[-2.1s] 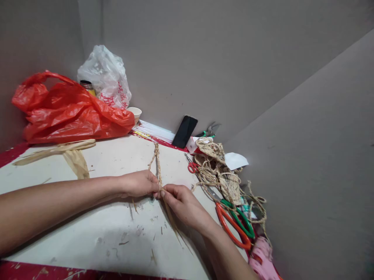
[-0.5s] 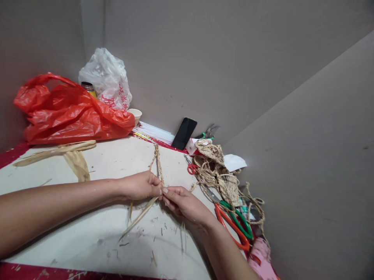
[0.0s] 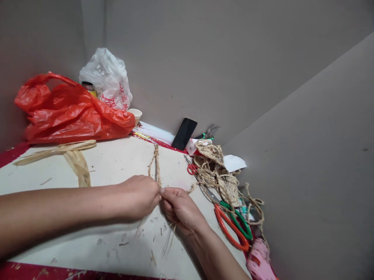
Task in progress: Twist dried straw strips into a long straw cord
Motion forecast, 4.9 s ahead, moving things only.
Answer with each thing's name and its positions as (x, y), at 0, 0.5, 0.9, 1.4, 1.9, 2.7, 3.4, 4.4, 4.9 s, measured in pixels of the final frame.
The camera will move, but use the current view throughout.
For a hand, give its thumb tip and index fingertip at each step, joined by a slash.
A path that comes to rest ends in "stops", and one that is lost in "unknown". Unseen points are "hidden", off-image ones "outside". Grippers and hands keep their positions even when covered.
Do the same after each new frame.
twisted straw cord: (159, 179) (157, 183) (159, 179) (162, 186) (156, 182) (154, 184) (160, 181) (155, 181) (155, 183)
left hand: (158, 197)/(153, 203) (148, 249)/(150, 259) (158, 175)/(158, 180) (163, 196)/(158, 208) (158, 198)/(152, 207) (157, 196)/(145, 203) (168, 192)/(159, 206) (147, 215)/(149, 207) (122, 180)/(119, 184)
right hand: (160, 188)/(168, 206) (158, 191)/(156, 200) (160, 192)/(159, 199) (160, 203)/(159, 210) (155, 198)/(150, 207) (153, 204)/(148, 213) (157, 188)/(157, 206) (154, 193)/(159, 208) (152, 195)/(153, 205)

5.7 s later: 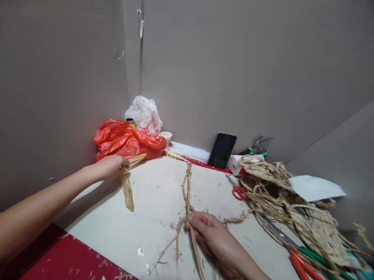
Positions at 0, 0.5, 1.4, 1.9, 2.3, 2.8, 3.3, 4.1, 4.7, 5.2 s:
wide dried straw strip: (127, 187) (131, 155) (150, 174) (147, 176) (144, 178) (173, 235) (174, 239) (176, 246) (176, 246) (173, 208)
narrow dried straw strip: (133, 160) (120, 170) stops
left hand: (122, 169)/(126, 172) (131, 157)/(128, 162) (143, 190)/(142, 186) unknown
right hand: (185, 213)/(188, 228) (185, 212)/(189, 227) (186, 213)/(188, 227) (185, 213)/(188, 227) (186, 213)/(189, 227) (187, 211)/(190, 225) (189, 208)/(195, 224) (185, 212)/(191, 225) (186, 211)/(195, 224) (184, 215)/(194, 227)

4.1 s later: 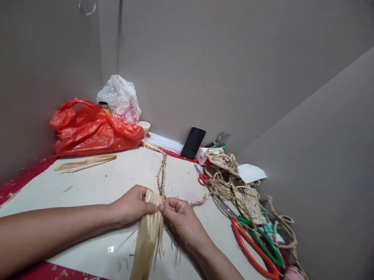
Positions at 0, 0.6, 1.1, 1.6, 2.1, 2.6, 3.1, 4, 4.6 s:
wide dried straw strip: (147, 237) (148, 237) (146, 203) (112, 189) (86, 178) stops
left hand: (160, 211)/(158, 211) (161, 210)/(159, 210) (161, 184)/(153, 187) unknown
right hand: (158, 204)/(163, 214) (159, 203)/(167, 214) (157, 206)/(166, 216) (158, 206)/(170, 216) (160, 202)/(162, 211) (163, 201)/(165, 210) (163, 200)/(160, 212) stops

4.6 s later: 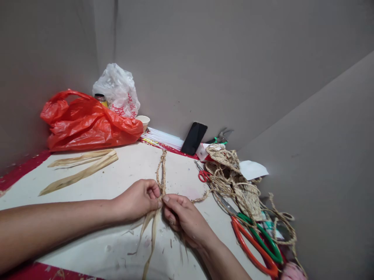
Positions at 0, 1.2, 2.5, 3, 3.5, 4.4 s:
left hand: (162, 205)/(159, 200) (158, 199)/(158, 201) (161, 200)/(159, 201) (158, 199)/(158, 199) (159, 200)/(157, 200) (159, 203)/(160, 201)
right hand: (162, 195)/(168, 212) (158, 202)/(161, 216) (157, 204)/(162, 211) (162, 209)/(167, 217) unknown

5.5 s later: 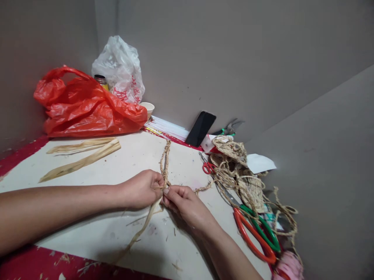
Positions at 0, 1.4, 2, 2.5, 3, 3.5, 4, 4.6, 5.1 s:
left hand: (164, 192)/(164, 195) (163, 185)/(166, 180) (166, 190)/(164, 199) (170, 191)/(164, 198) (166, 193)/(162, 199) (168, 193)/(165, 198) (170, 190)/(163, 195) (168, 191)/(165, 197) (165, 198)/(163, 207)
right hand: (163, 188)/(166, 206) (165, 189)/(166, 197) (166, 191)/(169, 202) (165, 193)/(169, 208) (171, 196)/(175, 211) (161, 200)/(162, 217) (167, 228)/(178, 248) (166, 188)/(171, 206) (163, 189)/(169, 206)

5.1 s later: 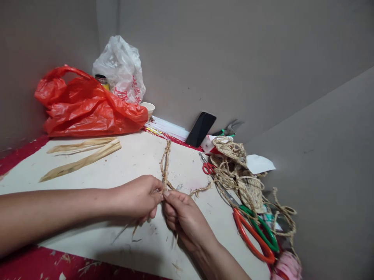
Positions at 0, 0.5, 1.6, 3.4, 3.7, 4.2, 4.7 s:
twisted straw cord: (165, 178) (166, 178) (165, 178) (152, 166) (156, 176) (160, 182) (161, 179)
wide dried straw strip: (82, 162) (82, 162) (82, 162) (152, 237) (156, 243) (130, 249) (131, 247)
left hand: (165, 198)/(164, 207) (161, 196)/(163, 202) (167, 192)/(166, 200) (167, 196)/(161, 199) (161, 186)/(156, 190) (166, 188)/(163, 194) (166, 187)/(161, 192)
right hand: (164, 189)/(169, 206) (163, 192)/(167, 202) (171, 196)/(169, 209) (154, 196)/(159, 195) (162, 210)/(164, 225) (149, 206)/(155, 218) (150, 202)/(154, 220)

